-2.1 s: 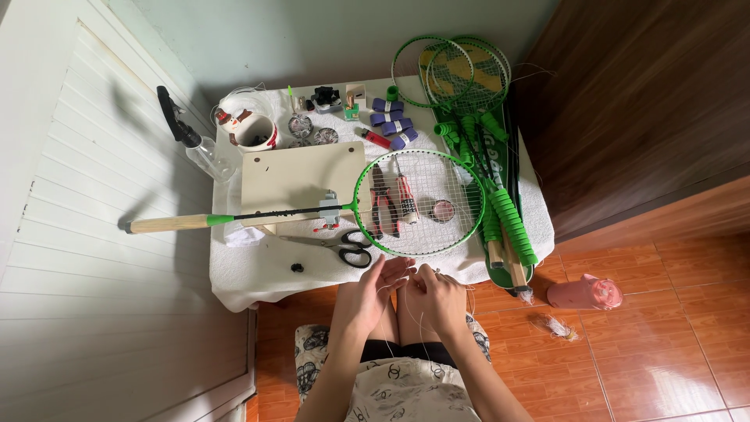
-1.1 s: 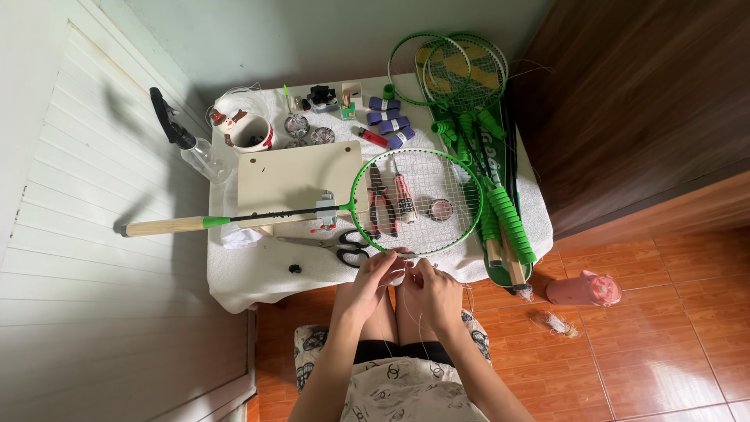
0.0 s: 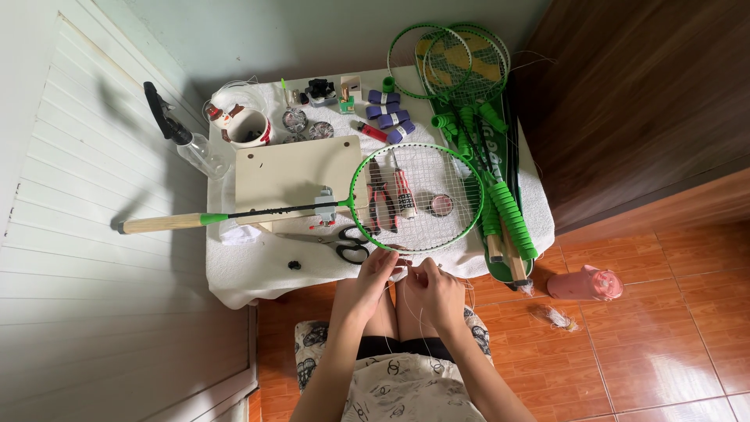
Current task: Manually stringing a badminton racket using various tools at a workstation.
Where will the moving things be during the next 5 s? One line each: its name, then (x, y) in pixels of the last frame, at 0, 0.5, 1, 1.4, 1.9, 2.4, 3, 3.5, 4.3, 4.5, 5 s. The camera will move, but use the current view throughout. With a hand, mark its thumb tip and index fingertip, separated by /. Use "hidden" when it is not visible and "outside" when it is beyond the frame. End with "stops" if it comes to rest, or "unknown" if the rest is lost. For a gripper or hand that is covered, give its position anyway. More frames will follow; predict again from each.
white racket string: (420, 314) (419, 314) (420, 314) (419, 314) (420, 314) (421, 316) (421, 314) (420, 316) (420, 320) (419, 320) (404, 314)
right hand: (409, 271)/(420, 273) (407, 271)/(418, 271) (407, 270)/(418, 271) (407, 270)/(417, 271) (407, 270)/(411, 264) (413, 264)/(406, 258) (408, 262)/(400, 256) stops

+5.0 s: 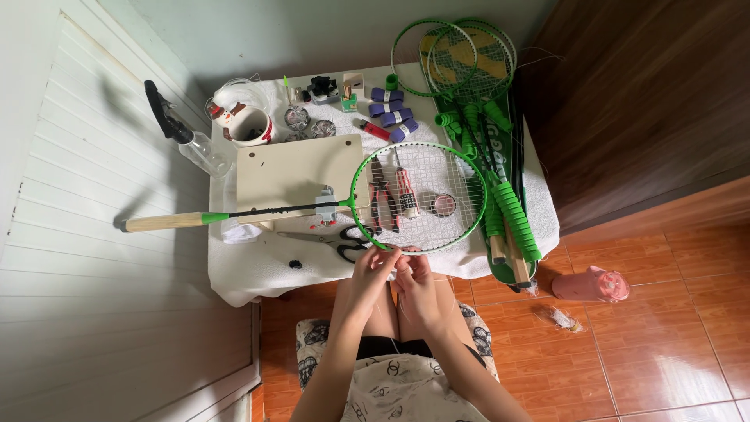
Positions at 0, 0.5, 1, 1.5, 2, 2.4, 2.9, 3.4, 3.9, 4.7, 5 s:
left hand: (397, 252)/(399, 251) (393, 252)/(404, 250) (402, 249)/(399, 252) (400, 247)/(401, 249) (396, 246)/(403, 249) (396, 246)/(404, 246) (389, 245)/(395, 241) (386, 254)/(383, 243) (386, 243)/(382, 229) (384, 236)/(387, 232) (383, 237)/(381, 229)
right hand: (401, 261)/(401, 255) (407, 261)/(403, 268) (407, 261)/(410, 266) (408, 263)/(414, 266) (411, 265)/(422, 263) (411, 272)/(423, 263) (407, 272)/(415, 263) (410, 250)/(409, 234) (388, 224)/(387, 222) (376, 223)/(374, 211) (376, 227)/(373, 222)

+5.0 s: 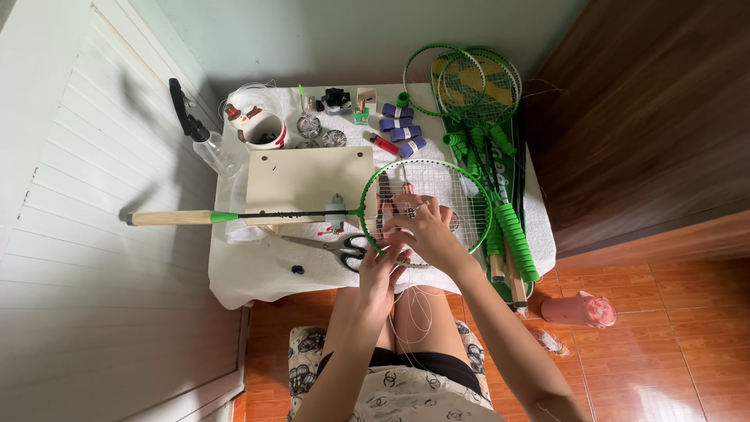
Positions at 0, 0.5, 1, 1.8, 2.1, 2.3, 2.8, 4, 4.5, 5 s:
left hand: (396, 247)/(394, 239) (393, 247)/(397, 241) (396, 250)/(400, 244) (378, 245)/(384, 235) (376, 240)/(388, 236) (379, 239)/(391, 233) (376, 241)/(384, 235) (373, 232)/(385, 230) (370, 228)/(383, 215) (371, 224)/(387, 217)
right hand: (392, 237)/(389, 231) (390, 235)/(394, 229) (398, 242)/(399, 235) (399, 236)/(397, 230) (389, 231)/(389, 225) (395, 224)/(396, 215) (392, 234)/(396, 230) (389, 224)/(392, 216) (392, 219)/(394, 211) (388, 204)/(388, 196)

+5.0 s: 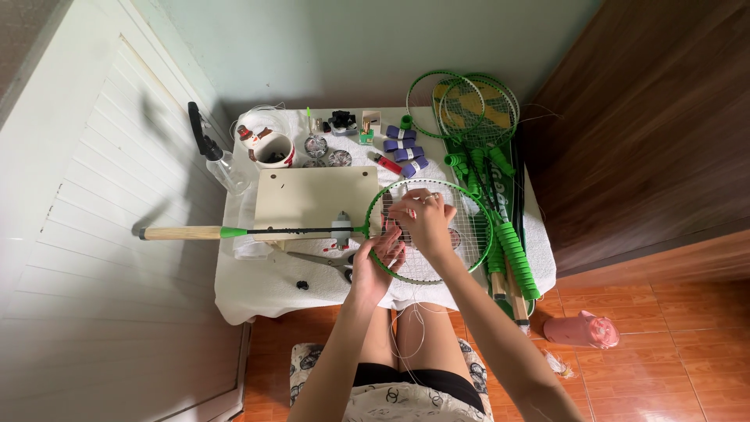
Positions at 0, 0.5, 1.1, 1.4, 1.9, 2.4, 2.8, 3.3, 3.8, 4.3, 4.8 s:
white racket string: (410, 322) (410, 321) (411, 318) (405, 312) stops
left hand: (377, 237)/(393, 230) (378, 237)/(391, 234) (375, 230)/(390, 221) (376, 227)/(393, 218) (377, 227)/(391, 223) (376, 225)/(389, 209) (375, 223)/(391, 212) (373, 224)/(388, 208) (372, 221)/(389, 203) (371, 219)/(395, 203) (373, 220)/(397, 206)
right hand: (394, 217)/(394, 210) (392, 228)/(396, 224) (388, 216)/(388, 210) (393, 205)/(394, 199) (395, 220)/(394, 214) (398, 212)/(398, 207) (390, 210)/(390, 204) (392, 210)/(392, 207) (396, 200)/(392, 197) (395, 190)/(396, 189) (395, 204)/(397, 199)

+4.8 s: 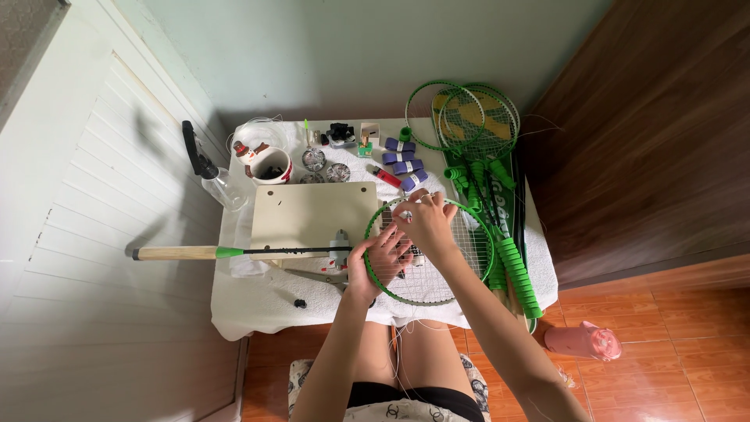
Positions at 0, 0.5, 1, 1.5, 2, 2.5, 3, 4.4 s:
right hand: (395, 220)/(396, 215) (394, 221)/(398, 216) (397, 212)/(402, 207) (389, 214)/(395, 212) (393, 215)/(400, 211) (397, 220)/(400, 216) (396, 221)/(402, 218) (403, 198)/(410, 202)

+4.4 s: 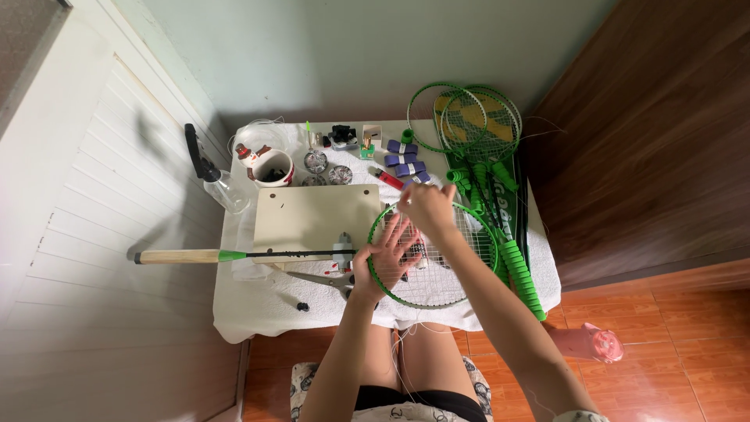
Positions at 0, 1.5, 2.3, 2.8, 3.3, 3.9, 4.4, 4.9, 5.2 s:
left hand: (376, 245)/(398, 216) (395, 247)/(424, 240) (392, 226)/(412, 209) (392, 225)/(412, 208) (397, 225)/(413, 207) (400, 216)/(414, 206) (403, 216)/(415, 211) stops
right hand: (406, 198)/(413, 202) (410, 197)/(404, 173) (424, 221)/(426, 220) (420, 222)/(424, 227) (419, 222)/(425, 229) (416, 215)/(423, 217) (421, 222)/(420, 219) (415, 217)/(417, 213) (414, 216)/(411, 209)

